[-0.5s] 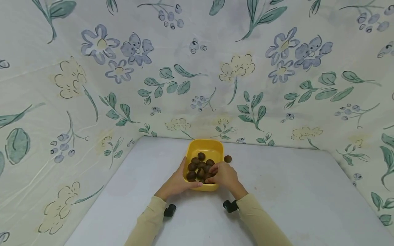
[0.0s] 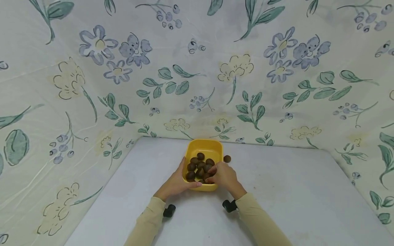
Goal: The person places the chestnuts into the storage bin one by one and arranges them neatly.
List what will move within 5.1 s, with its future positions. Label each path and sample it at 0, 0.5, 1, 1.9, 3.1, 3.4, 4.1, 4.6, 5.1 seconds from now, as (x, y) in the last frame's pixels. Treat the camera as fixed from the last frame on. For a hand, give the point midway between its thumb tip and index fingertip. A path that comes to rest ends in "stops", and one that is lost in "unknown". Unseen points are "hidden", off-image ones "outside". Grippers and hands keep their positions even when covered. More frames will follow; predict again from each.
right hand: (197, 176) (200, 170) (215, 155) (220, 157) (218, 159) (218, 159) (219, 160) (219, 159) (215, 159)

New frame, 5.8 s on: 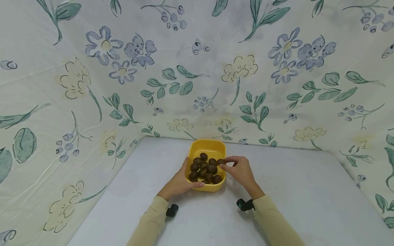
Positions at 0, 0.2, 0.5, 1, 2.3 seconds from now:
brown chestnut: (221, 162) (219, 164) (217, 167) (215, 170) (214, 171)
right hand: (211, 162) (209, 164) (206, 167) (205, 170) (204, 172)

